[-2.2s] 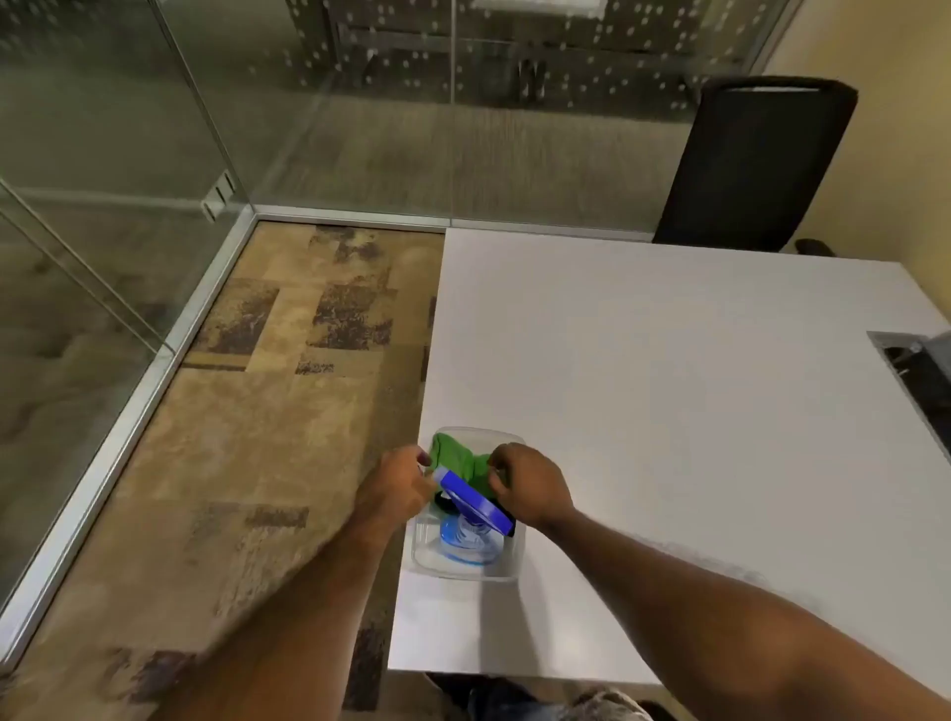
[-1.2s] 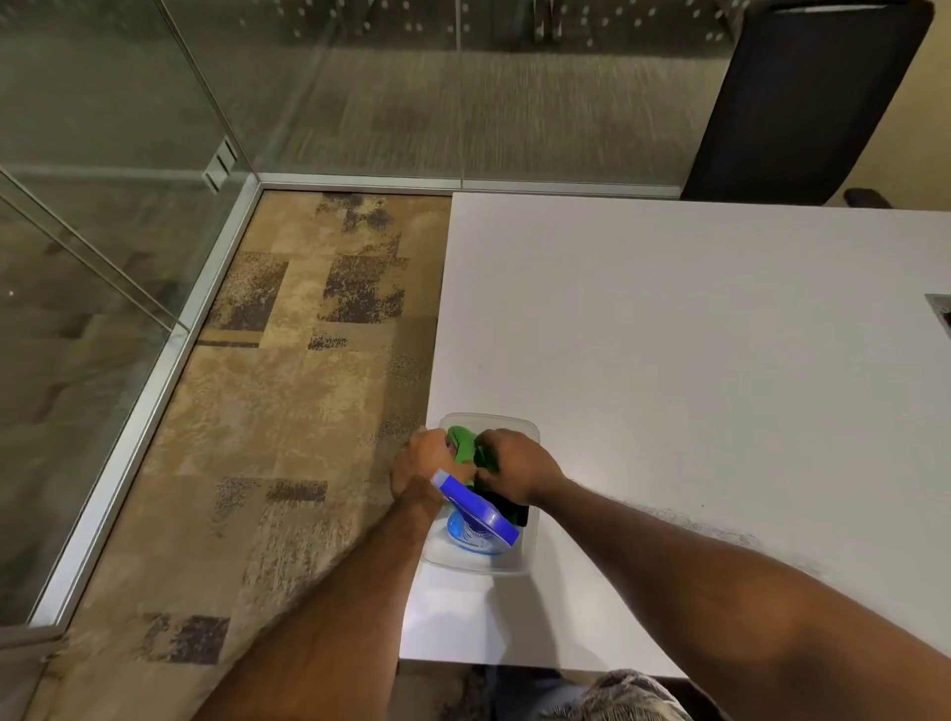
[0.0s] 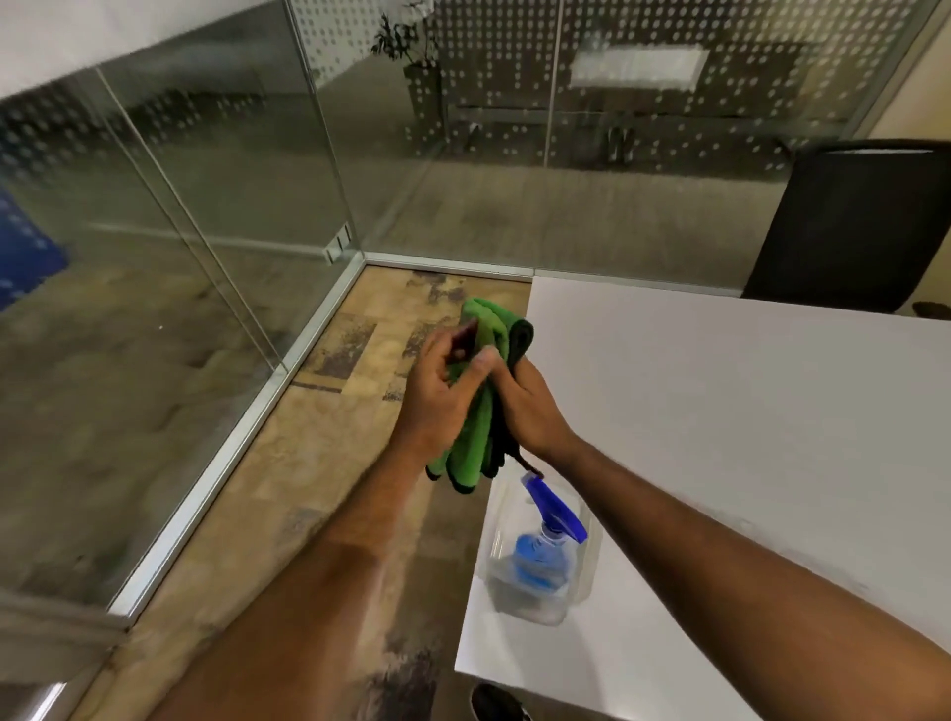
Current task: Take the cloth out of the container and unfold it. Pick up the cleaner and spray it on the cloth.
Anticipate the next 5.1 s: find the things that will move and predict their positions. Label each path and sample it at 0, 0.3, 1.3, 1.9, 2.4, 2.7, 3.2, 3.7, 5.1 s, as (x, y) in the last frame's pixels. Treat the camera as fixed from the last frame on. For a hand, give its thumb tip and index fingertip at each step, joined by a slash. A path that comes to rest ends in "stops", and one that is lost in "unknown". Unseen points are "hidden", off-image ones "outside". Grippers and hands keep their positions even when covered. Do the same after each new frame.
green cloth with black trim: (481, 394) (403, 427) (313, 538) (319, 545) (355, 533) (344, 543) (320, 549) (330, 541) (297, 499)
spray bottle of blue cleaner: (547, 544) (547, 544) (547, 544) (547, 544) (547, 544) (547, 544) (547, 544) (547, 544) (444, 568)
left hand: (490, 348)/(482, 323) (432, 417)/(398, 347) (254, 574)/(296, 518) (300, 536)/(339, 501) (258, 507)/(308, 499) (278, 551)/(327, 519) (277, 552)/(319, 516) (296, 547)/(333, 504) (255, 524)/(308, 465)
right hand: (481, 346)/(464, 352) (413, 359)/(382, 366) (370, 468)/(369, 459) (335, 653)/(337, 540) (384, 498)/(372, 468) (393, 495)/(374, 478) (408, 504)/(431, 468) (526, 570)/(537, 591) (370, 505)/(413, 507)

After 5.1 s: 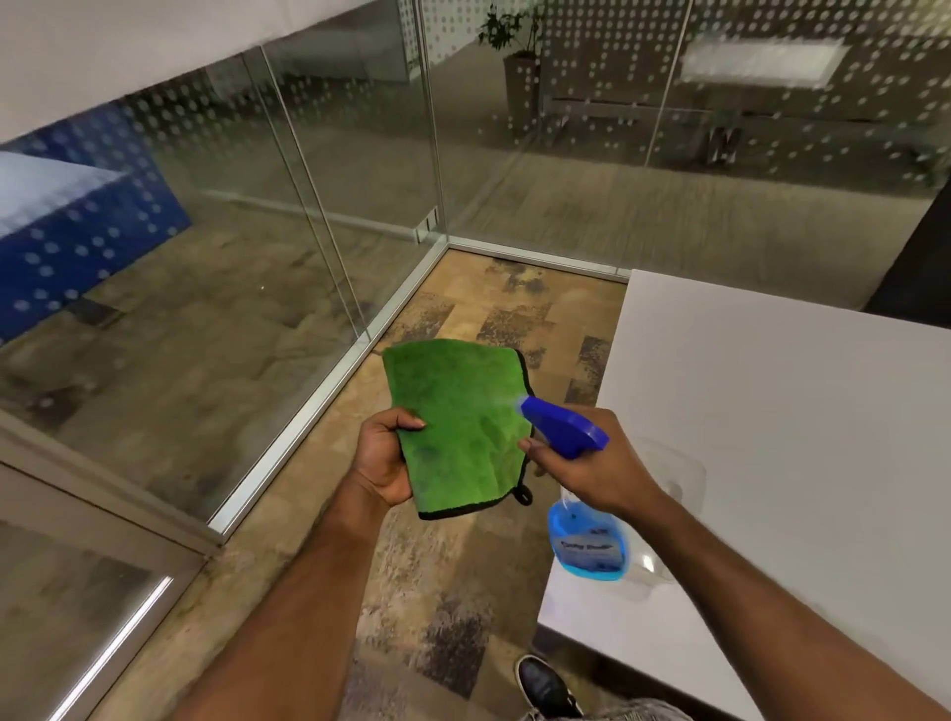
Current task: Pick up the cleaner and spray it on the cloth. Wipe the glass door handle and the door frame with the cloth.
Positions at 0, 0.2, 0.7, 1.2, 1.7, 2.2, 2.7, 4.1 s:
green cloth with black trim: (459, 424) (450, 425) (439, 423) (456, 428) (455, 443) (434, 461) (363, 514) (30, 428)
spray bottle of blue cleaner: (582, 505) (575, 509) (577, 517) (639, 477) (646, 506) (630, 510) (620, 525) hidden
left hand: (432, 436)/(462, 399) (422, 436)/(452, 398) (401, 437)/(432, 394) (418, 441)/(446, 399) (414, 446)/(442, 417) (398, 472)/(424, 430) (318, 518)/(343, 488) outside
right hand: (522, 438)/(552, 450) (517, 442)/(539, 452) (529, 450)/(557, 459) (625, 426)/(627, 410) (632, 465)/(634, 449) (607, 499)/(645, 461) (501, 535)/(520, 531) (26, 402)/(33, 412)

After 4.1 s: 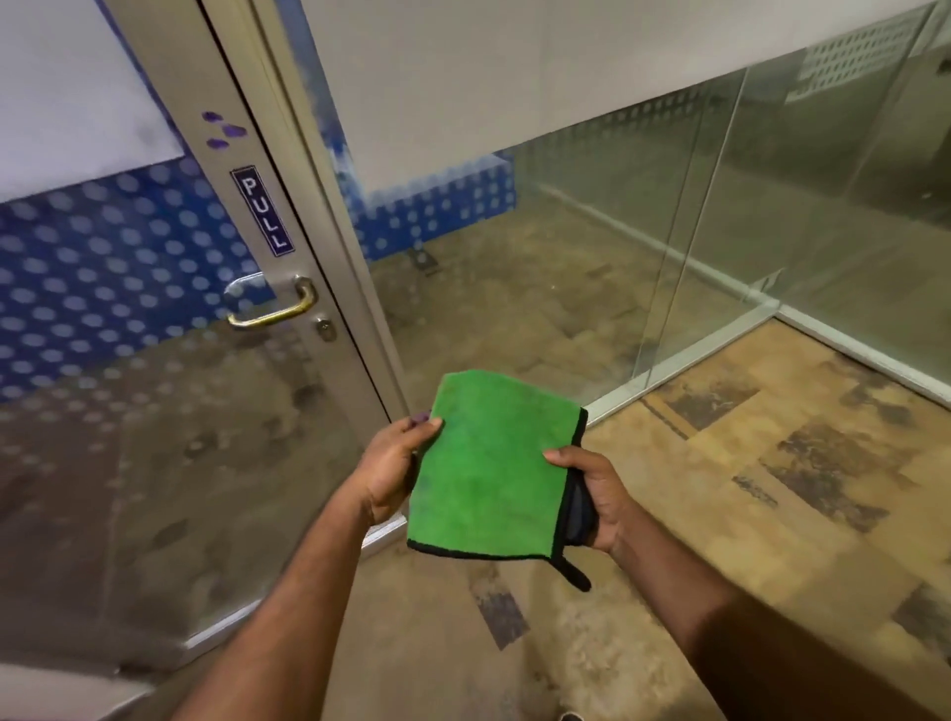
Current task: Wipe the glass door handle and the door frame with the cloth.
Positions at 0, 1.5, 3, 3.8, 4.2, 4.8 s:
green cloth with black trim: (496, 468) (257, 124) (220, 122) (230, 157) (267, 191) (241, 172)
left hand: (439, 429)/(454, 427) (115, 85)/(108, 59) (122, 86)/(101, 26) (135, 119)/(118, 64) (145, 140)/(121, 82) (145, 141)/(123, 82)
right hand: (544, 478)/(509, 457) (225, 151)/(252, 147) (209, 195)/(199, 112) (226, 218)/(211, 141) (251, 247)/(246, 185) (215, 225)/(219, 166)

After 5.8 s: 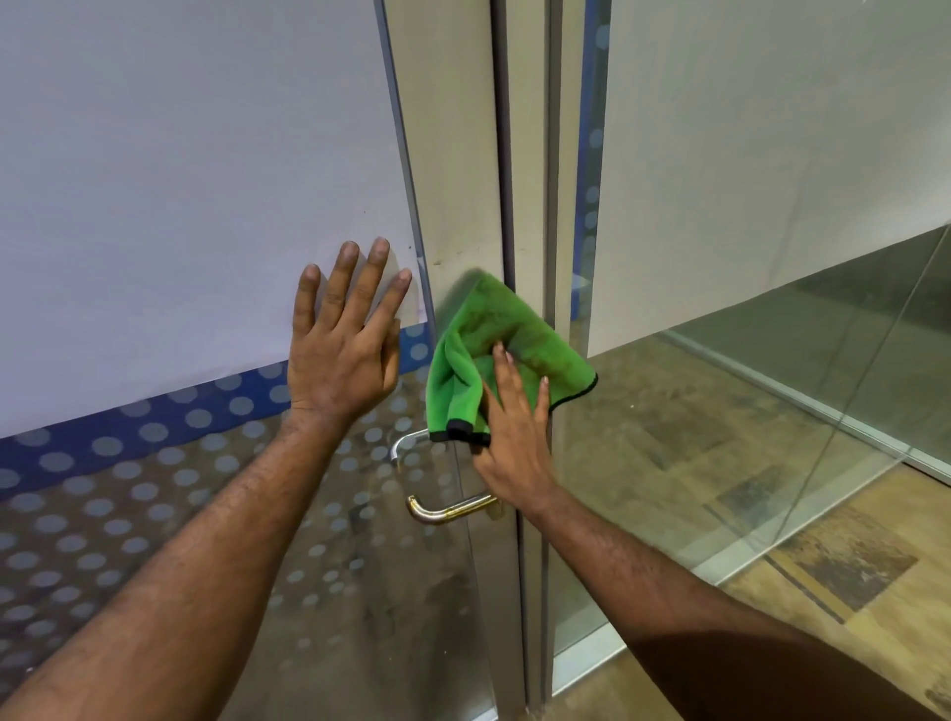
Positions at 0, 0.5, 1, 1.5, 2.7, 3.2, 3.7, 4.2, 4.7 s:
green cloth with black trim: (501, 357) (501, 371) (501, 381) (492, 417) (501, 462) (483, 483) (481, 475) (479, 483) (480, 496)
left hand: (390, 316)/(395, 259) (385, 363)/(392, 307) stops
right hand: (459, 414)/(477, 354) (484, 457)/(478, 370) (487, 464)/(481, 379) (506, 489)/(472, 421) (488, 518)/(477, 468) (467, 467)/(476, 485) (461, 488)/(495, 445) (444, 492)/(461, 466) (411, 536)/(437, 485)

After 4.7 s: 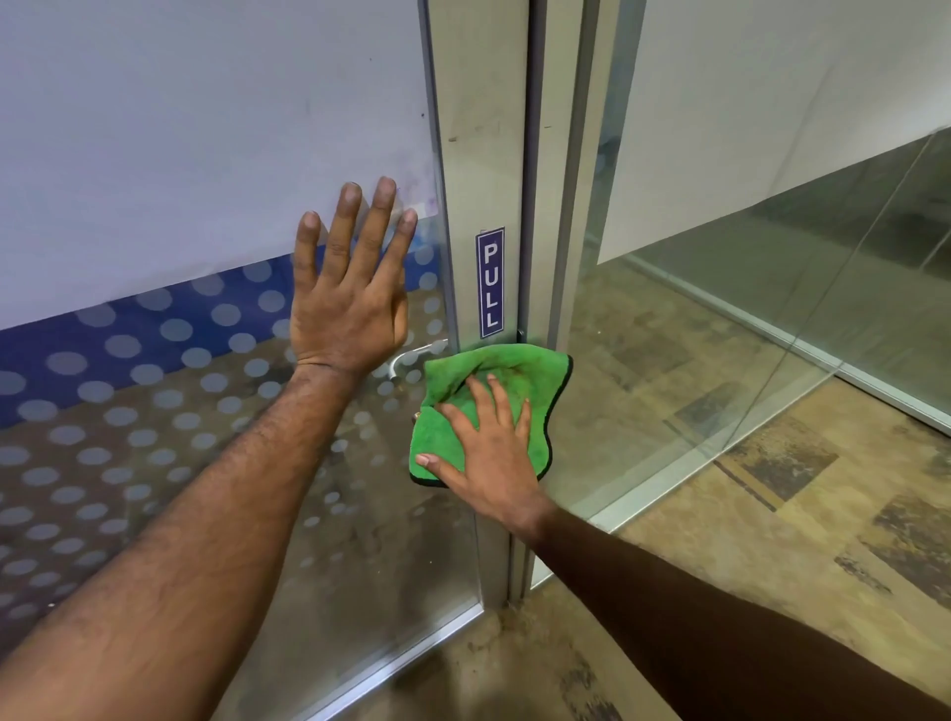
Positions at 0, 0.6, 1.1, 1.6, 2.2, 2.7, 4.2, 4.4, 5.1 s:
right hand: (424, 451)/(443, 401) (409, 456)/(414, 412) (426, 455)/(414, 411) (404, 431)/(438, 404) (477, 442)/(475, 393) (442, 428)/(449, 405) (416, 445)/(417, 409) (473, 459)/(433, 414) (494, 456)/(497, 398)

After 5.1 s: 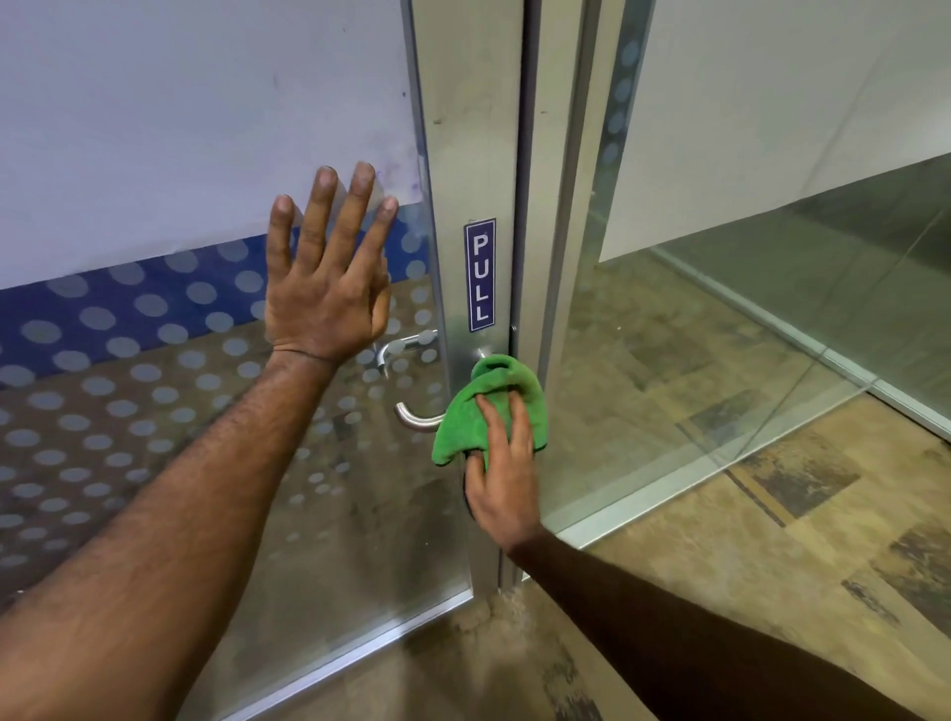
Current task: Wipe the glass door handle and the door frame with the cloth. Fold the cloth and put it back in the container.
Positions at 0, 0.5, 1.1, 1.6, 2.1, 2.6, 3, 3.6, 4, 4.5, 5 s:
green cloth with black trim: (492, 412) (453, 417) (513, 438) (551, 494) (569, 523) (583, 581) (665, 633) outside outside outside outside
left hand: (374, 254)/(376, 182) (373, 252)/(378, 183) (375, 254)/(380, 182) (442, 356)/(442, 296) (541, 480)/(543, 477) (580, 509)/(580, 508) (610, 599)/(607, 553) outside/(887, 720) outside outside outside
right hand: (474, 453)/(481, 395) (405, 455)/(397, 395) (517, 447)/(520, 389) (569, 478)/(557, 450) (658, 450)/(561, 450) (605, 609)/(600, 568) (726, 667)/(755, 625) outside outside outside outside

